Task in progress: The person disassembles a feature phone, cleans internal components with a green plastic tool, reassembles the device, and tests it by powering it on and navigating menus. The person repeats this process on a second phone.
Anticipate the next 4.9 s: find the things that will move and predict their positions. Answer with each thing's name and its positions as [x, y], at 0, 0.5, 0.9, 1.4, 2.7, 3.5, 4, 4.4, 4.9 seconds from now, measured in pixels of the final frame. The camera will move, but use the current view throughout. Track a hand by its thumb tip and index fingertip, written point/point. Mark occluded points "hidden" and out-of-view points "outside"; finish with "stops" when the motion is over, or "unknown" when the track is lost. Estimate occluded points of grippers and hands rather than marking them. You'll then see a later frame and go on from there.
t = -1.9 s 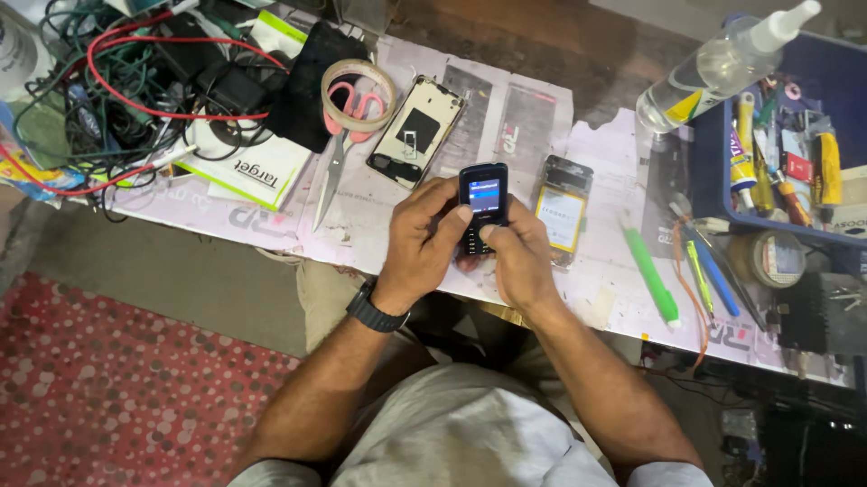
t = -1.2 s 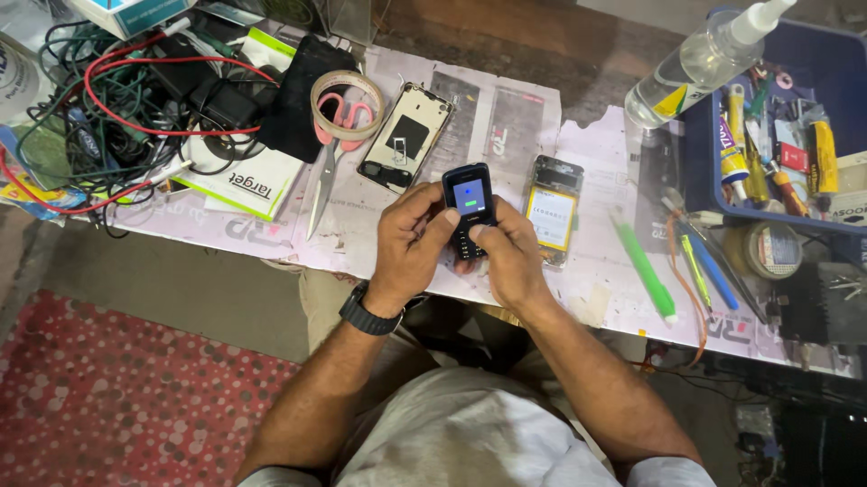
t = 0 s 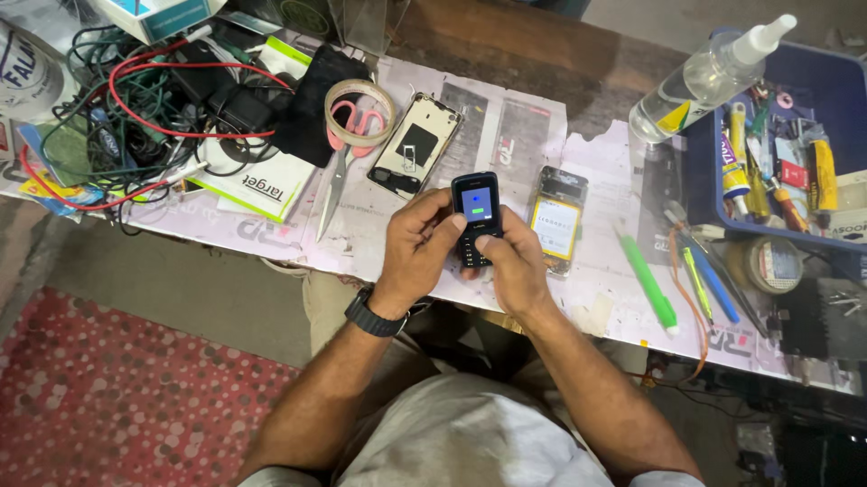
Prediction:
black keypad feature phone: [478, 219] [474, 213] [553, 233] hidden hidden hidden [717, 299] [479, 214] [490, 221]
right hand: [484, 239]/[469, 225] [492, 229]/[469, 211] [547, 234]/[517, 213] [657, 290]/[636, 265] [707, 347]/[691, 335] [705, 348]/[682, 333] [610, 242]/[571, 228] [500, 224]/[481, 210] [495, 243]/[488, 219]

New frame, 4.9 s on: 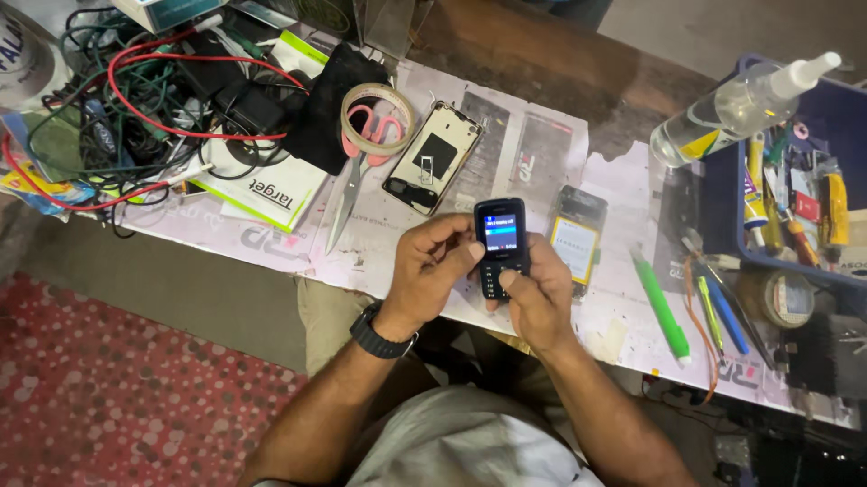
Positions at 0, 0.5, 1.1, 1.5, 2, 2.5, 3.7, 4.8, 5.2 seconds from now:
black keypad feature phone: [503, 249] [506, 252] [505, 250] [503, 251] [495, 246] [494, 248] [480, 248] [534, 112] [534, 112]
left hand: [478, 250]/[484, 228] [480, 250]/[482, 235] [477, 249]/[481, 236] [484, 257]/[484, 231] [481, 258]/[479, 221] [479, 259]/[477, 225] [477, 262]/[476, 238] [470, 254]/[471, 225] [487, 273]/[483, 260]
right hand: [506, 272]/[500, 246] [506, 274]/[502, 245] [507, 272]/[497, 245] [506, 271]/[497, 242] [518, 278]/[493, 242] [510, 273]/[487, 245] [505, 218]/[477, 243] [557, 177]/[560, 146] [545, 326]/[555, 312]

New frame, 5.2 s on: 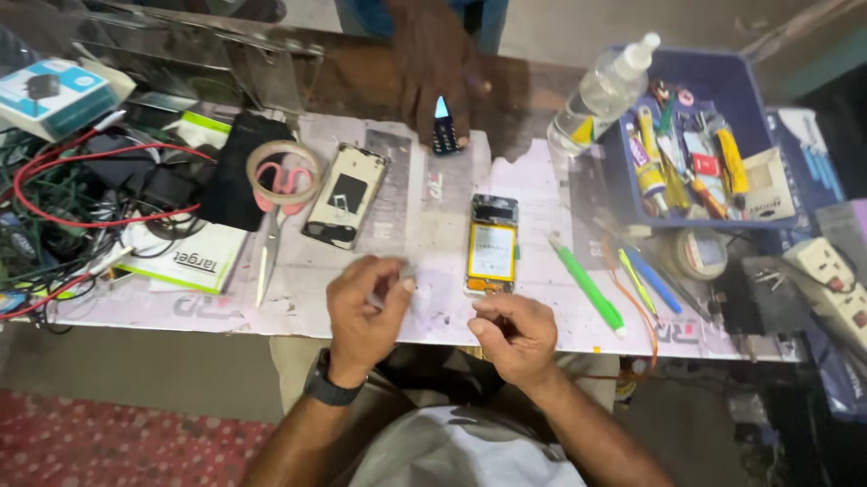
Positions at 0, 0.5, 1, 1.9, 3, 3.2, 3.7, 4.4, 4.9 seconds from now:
left hand: [410, 282]/[404, 272] [447, 297]/[439, 301] [453, 289]/[445, 297] [449, 308]/[442, 305] [442, 318]/[432, 319] [445, 321]/[436, 325] [467, 323]/[453, 332] [463, 313]/[455, 321] [454, 309]/[439, 324]
right hand: [476, 320]/[482, 305] [470, 324]/[475, 314] [476, 325]/[485, 315] [474, 308]/[484, 299] [477, 298]/[481, 291] [475, 301]/[479, 292] [480, 299]/[484, 292] [552, 290]/[565, 278] [457, 275]/[512, 218]

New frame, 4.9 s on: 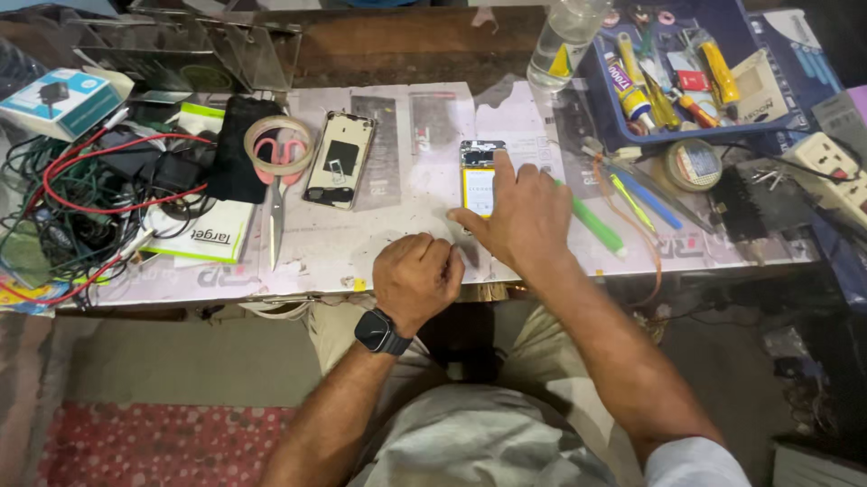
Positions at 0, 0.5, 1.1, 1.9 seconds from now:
opened smartphone with yellow-edged battery: [481, 187] [476, 182] [490, 184] [496, 173]
left hand: [456, 246]/[443, 261] [453, 256]/[439, 264] [451, 261]/[439, 266] [473, 205]/[454, 182]
right hand: [456, 219]/[502, 155] [473, 218]/[493, 140] [476, 195]/[498, 170] [517, 179]/[515, 148]

